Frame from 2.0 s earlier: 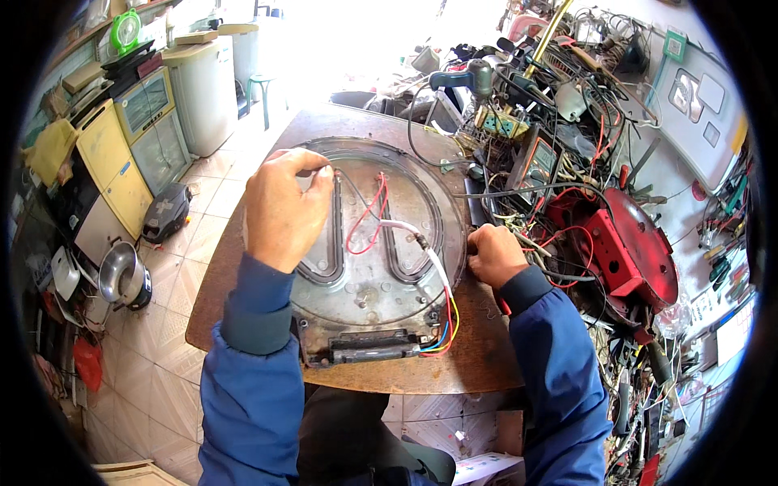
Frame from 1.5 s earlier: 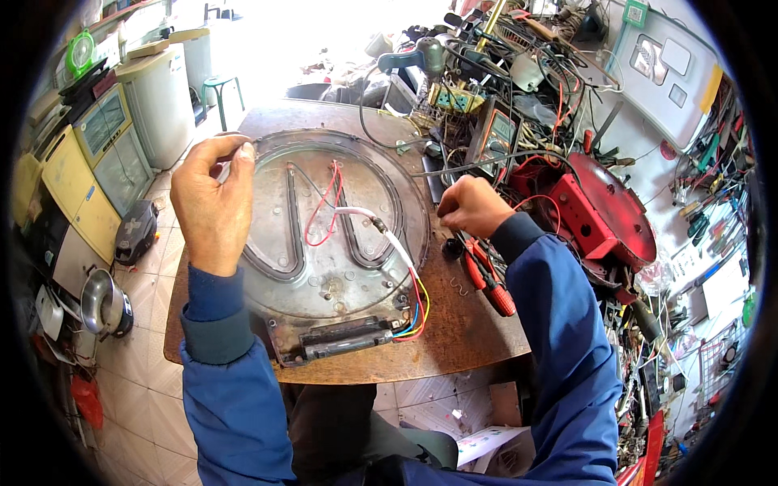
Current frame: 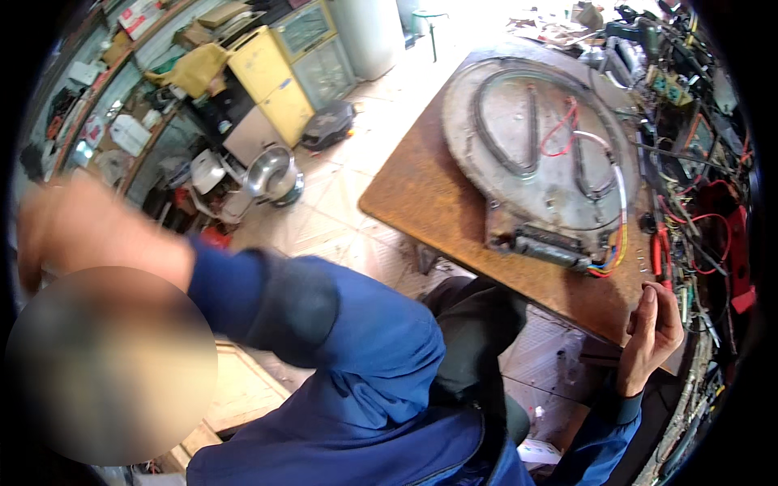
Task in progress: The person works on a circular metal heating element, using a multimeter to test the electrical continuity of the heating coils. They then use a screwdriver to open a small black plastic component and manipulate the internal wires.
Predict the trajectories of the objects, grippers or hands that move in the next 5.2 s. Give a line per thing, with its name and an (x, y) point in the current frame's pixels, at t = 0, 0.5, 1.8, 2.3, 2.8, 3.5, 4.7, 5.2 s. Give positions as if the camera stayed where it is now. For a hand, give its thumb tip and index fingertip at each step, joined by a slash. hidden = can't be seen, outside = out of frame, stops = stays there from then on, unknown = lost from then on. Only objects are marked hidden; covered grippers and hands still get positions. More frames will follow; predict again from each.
colored wire bundle with white sleeve: (617, 174) (617, 174) (617, 174) (616, 187) (617, 182) (614, 184) (610, 185) (607, 187)
right hand: (653, 288)/(648, 282) (634, 286)/(630, 283) (623, 301)/(623, 295) (582, 285)/(594, 265) (595, 288)/(603, 280) (597, 280)/(599, 280) (616, 234)/(625, 230) (609, 225)/(611, 222)

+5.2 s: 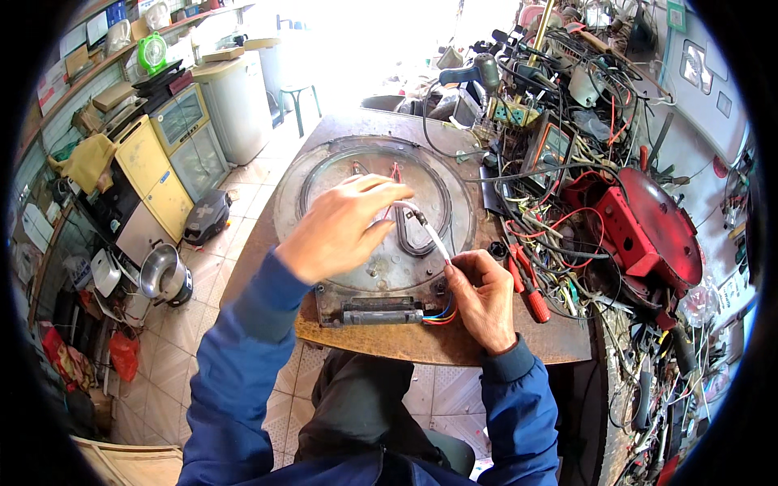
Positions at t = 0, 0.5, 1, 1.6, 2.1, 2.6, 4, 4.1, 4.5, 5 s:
colored wire bundle with white sleeve: (435, 238) (439, 233) (444, 221) (442, 243) (448, 251) (446, 252) (450, 258) (453, 260) (448, 249) (451, 247)
left hand: (387, 226)/(402, 193) (395, 211)/(401, 200) (396, 197)/(401, 191) (379, 172)/(383, 164) (389, 195)/(408, 171) (407, 202)/(413, 189) (402, 198)/(407, 186) (402, 200)/(408, 188) (404, 232)/(406, 200) (414, 320)/(411, 301)
right hand: (448, 269)/(451, 266) (442, 254)/(449, 239) (436, 215)/(426, 229) (440, 253)/(428, 268) (449, 249)/(432, 254) (450, 255)/(439, 256) (443, 273)/(437, 258) (445, 271)/(436, 255) (445, 257)/(436, 254) (457, 237)/(451, 240)

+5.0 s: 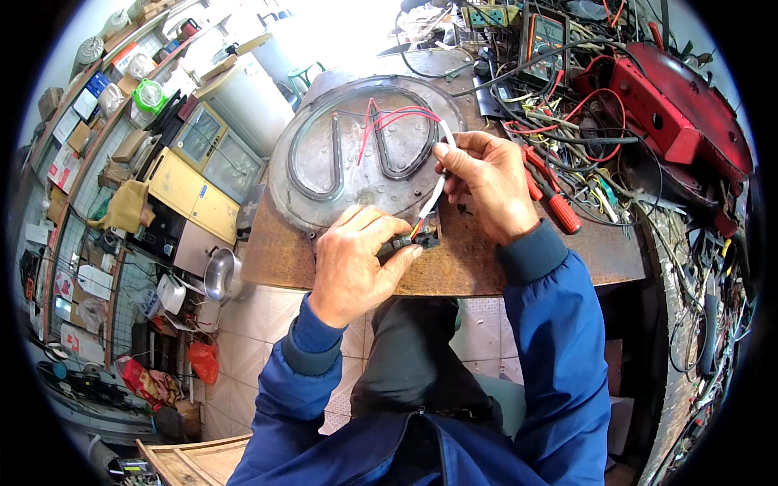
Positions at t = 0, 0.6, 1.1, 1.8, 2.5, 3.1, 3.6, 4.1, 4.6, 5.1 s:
colored wire bundle with white sleeve: (445, 164) (440, 161) (425, 166) (424, 145) (416, 139) (400, 142) (404, 138) (406, 140) (406, 136) (410, 156)
left hand: (413, 250)/(403, 230) (411, 232)/(406, 218) (407, 229)/(407, 218) (406, 236)/(407, 227) (406, 235)/(407, 224) (406, 236)/(403, 226) (405, 226)/(403, 220) (398, 225)/(398, 214) (403, 222)/(404, 215) (417, 245)/(423, 229)
right hand: (435, 149)/(436, 155) (427, 137)/(429, 145) (412, 178)/(422, 192) (413, 107)/(412, 131) (444, 174)/(437, 181) (431, 209)/(431, 211) (432, 201)/(431, 206) (439, 197)/(431, 191) (446, 182)/(447, 184) (427, 199)/(421, 200)

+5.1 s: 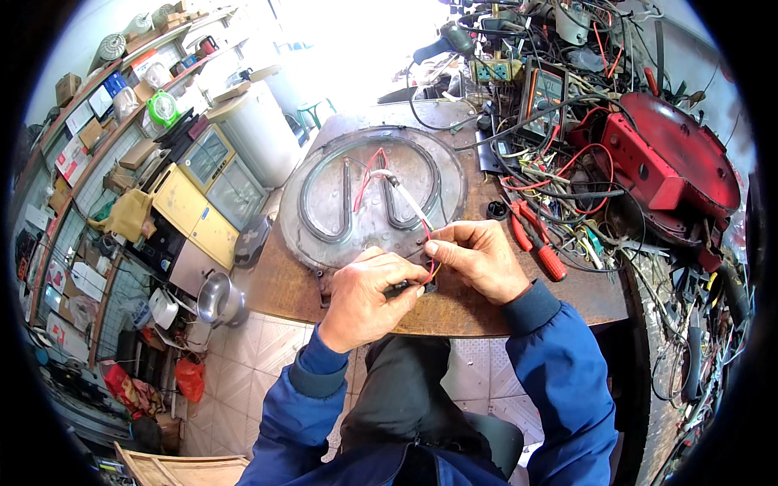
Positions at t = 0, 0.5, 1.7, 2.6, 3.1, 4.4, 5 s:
colored wire bundle with white sleeve: (415, 208) (423, 205) (427, 210) (418, 192) (400, 192) (417, 183) (427, 188)
left hand: (416, 289)/(422, 275) (412, 247)/(407, 243) (425, 208)/(424, 230) (390, 301)/(390, 277) (384, 298)/(387, 276) (410, 314)/(396, 291) (402, 308)/(392, 303)
right hand: (427, 248)/(422, 248) (437, 248)/(432, 242) (433, 278)/(445, 279) (431, 276)/(435, 262) (435, 248)/(436, 252) (422, 272)/(425, 274) (426, 264)/(433, 270)

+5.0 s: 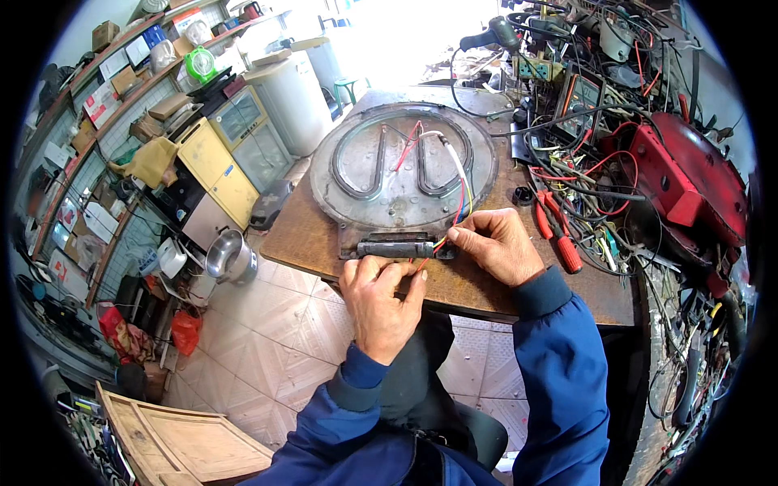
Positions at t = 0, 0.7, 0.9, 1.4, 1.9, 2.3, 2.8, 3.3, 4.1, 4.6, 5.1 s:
left hand: (418, 275)/(410, 267) (421, 284)/(414, 276) (418, 284)/(412, 279) (422, 288)/(415, 280) (422, 295)/(417, 283) (424, 298)/(419, 282) (344, 228)/(331, 208) (336, 192)/(318, 173) stops
right hand: (449, 234)/(454, 242) (454, 245)/(459, 244) (449, 251)/(455, 247) (449, 253)/(456, 251) (479, 218)/(487, 229) (493, 212)/(496, 210) (487, 187)/(490, 205) (491, 186)/(491, 201) (581, 174)/(582, 173) (612, 175)/(616, 171) (614, 146)/(616, 141)

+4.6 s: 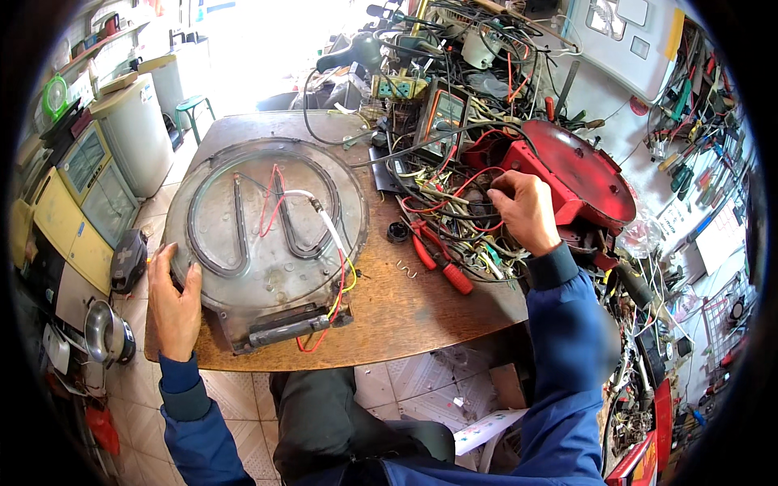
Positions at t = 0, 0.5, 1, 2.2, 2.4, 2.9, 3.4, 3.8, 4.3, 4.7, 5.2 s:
round metal heating plate: (267, 231) (267, 231) (267, 231) (267, 231) (267, 231) (267, 231) (267, 231) (267, 231) (267, 231) (271, 228) (290, 234)
multimeter probe with black lead: hidden (479, 154) (690, 171) (536, 189) (529, 178) (542, 146) (433, 179) (452, 205) (371, 227) (382, 182) (414, 168)
multimeter probe with red lead: hidden hidden hidden hidden hidden (527, 157) (401, 188) (298, 327) (350, 251) (379, 170) (416, 156)
left hand: (190, 270)/(169, 247) (194, 266)/(174, 243) (193, 267)/(172, 244) (187, 271)/(170, 248) (189, 271)/(172, 248) (194, 271)/(175, 248) (320, 337)/(300, 288) (278, 275)/(295, 281) (313, 235)/(318, 222) (199, 220)/(171, 207) (214, 238)/(193, 221)
right hand: (488, 194)/(491, 188) (487, 164)/(488, 158) (686, 178)/(685, 119) (521, 210)/(525, 202) (507, 204)/(521, 195) (515, 150)/(522, 140) (400, 188)/(411, 158) (445, 248)/(425, 219) (357, 274)/(361, 261) (373, 191)/(379, 199) (393, 170)/(387, 176)

